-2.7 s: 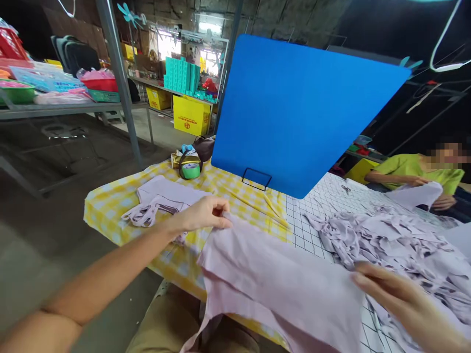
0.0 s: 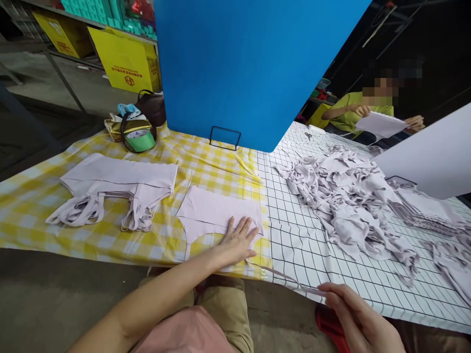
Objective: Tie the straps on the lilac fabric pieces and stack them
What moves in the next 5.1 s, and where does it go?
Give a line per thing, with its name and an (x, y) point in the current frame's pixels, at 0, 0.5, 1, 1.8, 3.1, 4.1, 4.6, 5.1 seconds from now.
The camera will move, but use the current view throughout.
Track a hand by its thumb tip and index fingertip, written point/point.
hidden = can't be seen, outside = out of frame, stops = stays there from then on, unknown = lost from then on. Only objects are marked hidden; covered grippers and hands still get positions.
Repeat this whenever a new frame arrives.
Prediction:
left hand: (259, 253)/(259, 228) (288, 262)/(278, 272) (253, 241)/(253, 244) (238, 223)/(239, 224) (239, 225)/(238, 225) (199, 217)/(205, 215) (198, 250)/(204, 229) (198, 251)/(205, 229)
right hand: (328, 297)/(320, 290) (286, 255)/(279, 250) (267, 246)/(261, 248) (250, 225)/(244, 223) (244, 223)/(242, 224) (231, 299)/(228, 288) (189, 295)/(189, 309) (221, 306)/(203, 292)

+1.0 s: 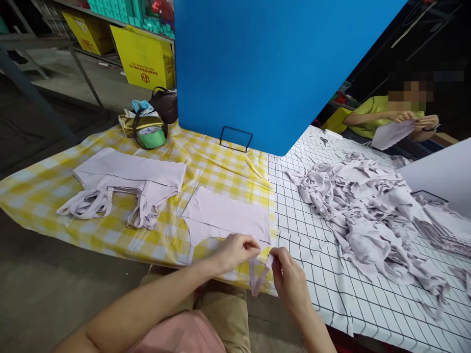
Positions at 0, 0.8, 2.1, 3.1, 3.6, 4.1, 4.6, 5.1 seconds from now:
left hand: (260, 251)/(259, 254) (245, 229)/(246, 230) (246, 231)/(245, 231) (205, 219)/(211, 218) (202, 254)/(209, 232) (201, 254)/(210, 233) (211, 263)/(216, 270) (207, 266)/(206, 270)
right hand: (276, 259)/(269, 259) (258, 233)/(251, 230) (251, 230)/(249, 231) (232, 310)/(230, 298) (190, 301)/(189, 315) (223, 321)/(205, 303) (237, 277)/(218, 260) (233, 238)/(226, 235)

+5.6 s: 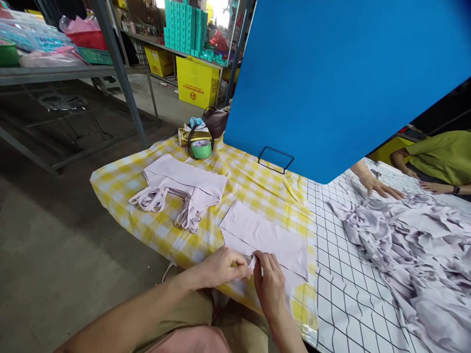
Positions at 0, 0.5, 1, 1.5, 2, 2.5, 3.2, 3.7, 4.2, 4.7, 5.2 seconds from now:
lilac camisole with thin straps: (264, 239) (265, 237) (266, 239) (266, 238) (267, 240) (265, 241) (263, 243) (275, 231) (281, 229) (255, 273) (257, 268)
left hand: (252, 269)/(244, 278) (244, 235)/(243, 238) (249, 235)/(247, 236) (247, 234)/(245, 237) (244, 236)/(246, 238) (236, 237)/(247, 241) (239, 208)/(235, 202) (247, 196)/(248, 190) (240, 211)/(243, 214) (203, 269)/(223, 268) (212, 251)/(223, 256)
right hand: (259, 259)/(251, 257) (257, 244)/(256, 245) (258, 237)/(250, 235) (256, 236)/(247, 233) (251, 237)/(246, 235) (234, 298)/(238, 274) (303, 243)/(309, 251) (325, 235)/(326, 238) (344, 273)/(340, 271) (309, 329)/(294, 309) (328, 307)/(316, 298)

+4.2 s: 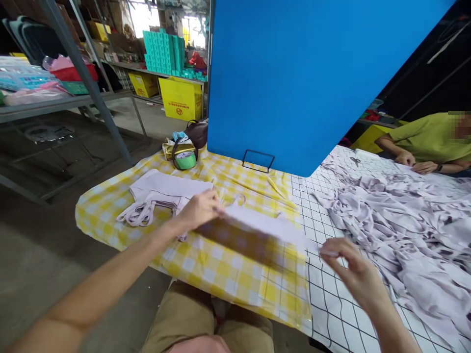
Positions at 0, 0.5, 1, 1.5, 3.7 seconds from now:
lilac camisole with thin straps: (263, 224) (248, 272) (247, 265) (162, 213) (171, 191)
left hand: (221, 212)/(224, 214) (195, 275)/(214, 271) (200, 255)/(211, 258) (92, 184)/(102, 188) (211, 210)/(214, 200)
right hand: (320, 255)/(319, 254) (305, 319)/(289, 302) (315, 292)/(304, 285) (222, 214)/(219, 220) (404, 175)/(399, 189)

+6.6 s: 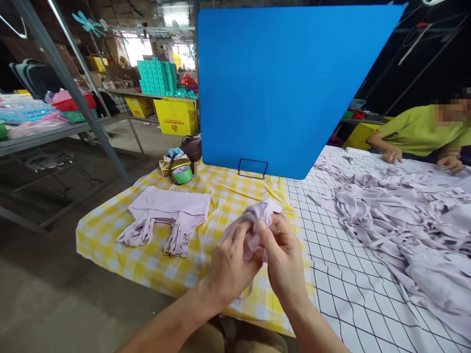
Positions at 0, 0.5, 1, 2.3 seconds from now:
lilac camisole with thin straps: (254, 226) (261, 253) (238, 271) (247, 285)
left hand: (257, 248)/(255, 228) (251, 241)/(249, 244) (235, 245)/(234, 253) (263, 259)/(246, 262)
right hand: (262, 221)/(262, 232) (270, 248)/(280, 226) (245, 255)/(241, 259) (259, 277)/(259, 264)

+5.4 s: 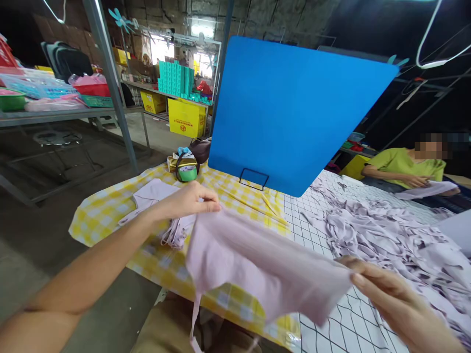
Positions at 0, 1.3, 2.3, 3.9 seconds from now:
lilac camisole with thin straps: (265, 270) (257, 288) (274, 276) (264, 289)
left hand: (222, 208)/(212, 213) (250, 229)/(231, 234) (227, 226)/(234, 220) (222, 226)/(211, 226)

